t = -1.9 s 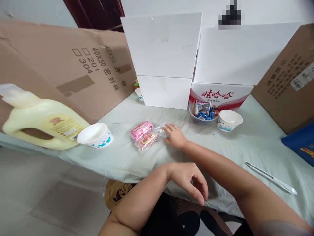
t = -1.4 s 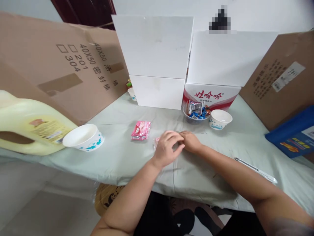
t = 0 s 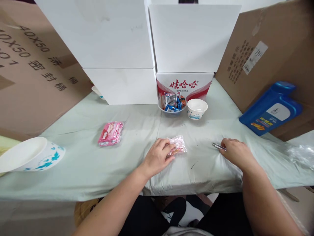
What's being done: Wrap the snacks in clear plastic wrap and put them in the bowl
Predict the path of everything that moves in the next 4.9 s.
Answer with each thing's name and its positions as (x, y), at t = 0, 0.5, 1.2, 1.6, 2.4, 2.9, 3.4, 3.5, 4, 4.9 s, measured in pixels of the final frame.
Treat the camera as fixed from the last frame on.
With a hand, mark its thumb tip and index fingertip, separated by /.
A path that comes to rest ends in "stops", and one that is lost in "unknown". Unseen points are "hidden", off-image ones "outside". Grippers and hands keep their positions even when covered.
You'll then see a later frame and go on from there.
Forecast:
orange-pink snack packets: (176, 146) (180, 146) (182, 146) (179, 146) (177, 146) (178, 147) (172, 141) (172, 142) (177, 148) (179, 145)
clear plastic wrap sheet: (178, 145) (180, 145) (183, 146) (180, 146) (174, 147) (175, 148) (164, 136) (163, 137) (172, 146) (171, 153)
white pen: (223, 149) (192, 153) (220, 146) stops
left hand: (173, 154)/(176, 147) (174, 154)/(177, 155) (164, 144)/(167, 144) (156, 146)/(161, 138) (157, 138)/(157, 139) (154, 135)/(153, 138) (152, 135)/(152, 139) (151, 134)/(151, 134) (167, 148)/(169, 149) (169, 165)/(173, 167)
right hand: (221, 147)/(223, 147) (190, 153)/(186, 149) (203, 143)/(197, 140) (208, 142)/(203, 141) (189, 151)/(189, 146) (197, 129)/(195, 131) (169, 143)/(169, 135) (173, 149)/(167, 137) (182, 140)/(182, 136) (186, 176)/(177, 167)

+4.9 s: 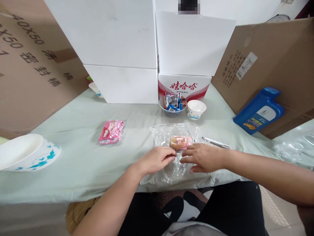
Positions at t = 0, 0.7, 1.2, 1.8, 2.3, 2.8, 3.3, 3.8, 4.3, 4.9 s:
orange-pink snack packets: (181, 142) (181, 142) (176, 143) (175, 93) (172, 100) (172, 100) (170, 96) (170, 99) stops
clear plastic wrap sheet: (174, 149) (183, 157) (185, 159) (185, 158) (187, 159) (184, 160) (187, 159) (185, 160) (180, 159) (183, 155)
left hand: (173, 161)/(177, 162) (166, 176)/(170, 163) (167, 175)/(169, 166) (168, 178)/(170, 165) (172, 155)/(173, 154) (174, 157)/(173, 142) (172, 160)/(173, 144) (170, 161)/(170, 143) (170, 158)/(170, 141) (164, 182)/(169, 166)
right hand: (189, 170)/(180, 162) (198, 139)/(194, 132) (181, 147)/(170, 141) (173, 92)/(175, 92) (174, 120)/(173, 117) (184, 135)/(183, 127) (173, 92)/(176, 88) (208, 141)/(204, 141) (200, 164)/(195, 147) (219, 184)/(211, 171)

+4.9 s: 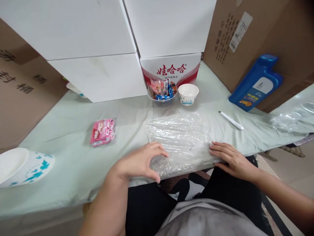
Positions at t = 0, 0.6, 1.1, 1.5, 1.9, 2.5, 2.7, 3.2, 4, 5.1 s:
clear plastic wrap sheet: (179, 143) (178, 136) (171, 134) (171, 132) (178, 133) (176, 137) (178, 137) (178, 134) (178, 133) (180, 132)
left hand: (162, 172)/(166, 156) (154, 138)/(151, 139) (146, 131)/(146, 134) (144, 129)/(140, 128) (168, 142)/(169, 132) (168, 151)/(166, 130) (168, 156)/(168, 133) (154, 147)/(156, 150) (155, 132)/(153, 132) (177, 149)/(177, 133)
right hand: (217, 165)/(209, 154) (207, 131)/(206, 132) (196, 125)/(195, 118) (197, 124)/(196, 119) (200, 122)/(199, 117) (189, 143)/(187, 124) (193, 145)/(189, 126) (203, 149)/(202, 144) (201, 127)/(201, 128) (195, 150)/(191, 129)

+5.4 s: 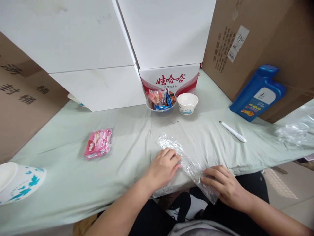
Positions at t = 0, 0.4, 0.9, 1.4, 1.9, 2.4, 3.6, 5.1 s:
clear plastic wrap sheet: (189, 167) (186, 149) (188, 148) (180, 150) (178, 146) (176, 148) hidden hidden
bright pink wafer packets: (98, 144) (98, 144) (98, 144) (98, 144) (98, 144) (98, 144) (98, 144) (166, 147)
clear plastic wrap sheet: (99, 144) (99, 144) (99, 144) (99, 144) (99, 144) (99, 144) (99, 144) (168, 146)
left hand: (178, 164)/(181, 159) (175, 170)/(189, 168) (176, 169)/(189, 164) (177, 166)/(179, 157) (175, 158)/(177, 159) (174, 160)/(173, 140) (167, 155)/(168, 153) (149, 139)/(154, 141)
right hand: (212, 183)/(201, 178) (191, 151)/(188, 153) (187, 134)/(186, 130) (181, 154)/(175, 144) (184, 171)/(174, 148) (180, 148)/(177, 145) (184, 133)/(179, 132) (217, 128)/(220, 123)

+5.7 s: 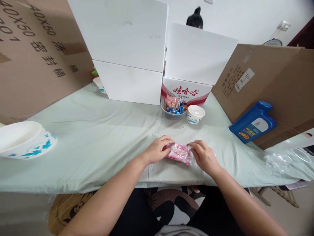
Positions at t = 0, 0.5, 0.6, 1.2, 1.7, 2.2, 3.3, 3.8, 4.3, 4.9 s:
bright pink wafer packets: (179, 153) (178, 152) (179, 153) (181, 145) (182, 146) (183, 146) (183, 143) (178, 145) (181, 149) (181, 149)
clear plastic wrap sheet: (181, 153) (180, 153) (181, 153) (182, 145) (182, 147) (178, 146) (177, 142) (175, 143) (177, 155) (183, 156)
white pen: (196, 149) (215, 154) (219, 155) stops
left hand: (168, 148)/(175, 143) (174, 152)/(175, 142) (174, 151)/(176, 143) (158, 136)/(158, 138) (162, 140)/(166, 140) (163, 142)/(165, 135) (163, 145)/(168, 146) (161, 138)/(163, 134) (168, 149)/(170, 140) (166, 174)/(170, 140)
right hand: (193, 149)/(188, 145) (208, 151)/(203, 149) (207, 152)/(203, 146) (205, 145)/(202, 142) (202, 146)/(201, 143) (185, 146)/(188, 136) (181, 138)/(179, 132) (185, 152)/(184, 155) (189, 179)/(186, 178) (204, 153)/(207, 137)

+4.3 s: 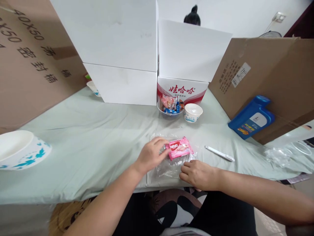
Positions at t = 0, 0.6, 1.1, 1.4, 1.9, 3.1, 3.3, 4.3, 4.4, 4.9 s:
bright pink wafer packets: (179, 148) (179, 148) (179, 148) (179, 148) (177, 147) (174, 106) (174, 99) stops
left hand: (166, 150)/(167, 140) (166, 176)/(168, 141) (172, 174)/(172, 140) (170, 175)/(170, 139) (171, 172)/(166, 139) (170, 171)/(165, 142) (171, 172)/(165, 142) (163, 159)/(163, 138) (164, 151)/(162, 142) (161, 174)/(160, 175)
right hand: (189, 179)/(186, 178) (203, 151)/(205, 135) (181, 143)/(180, 134) (185, 136)/(184, 127) (174, 154)/(172, 134) unknown

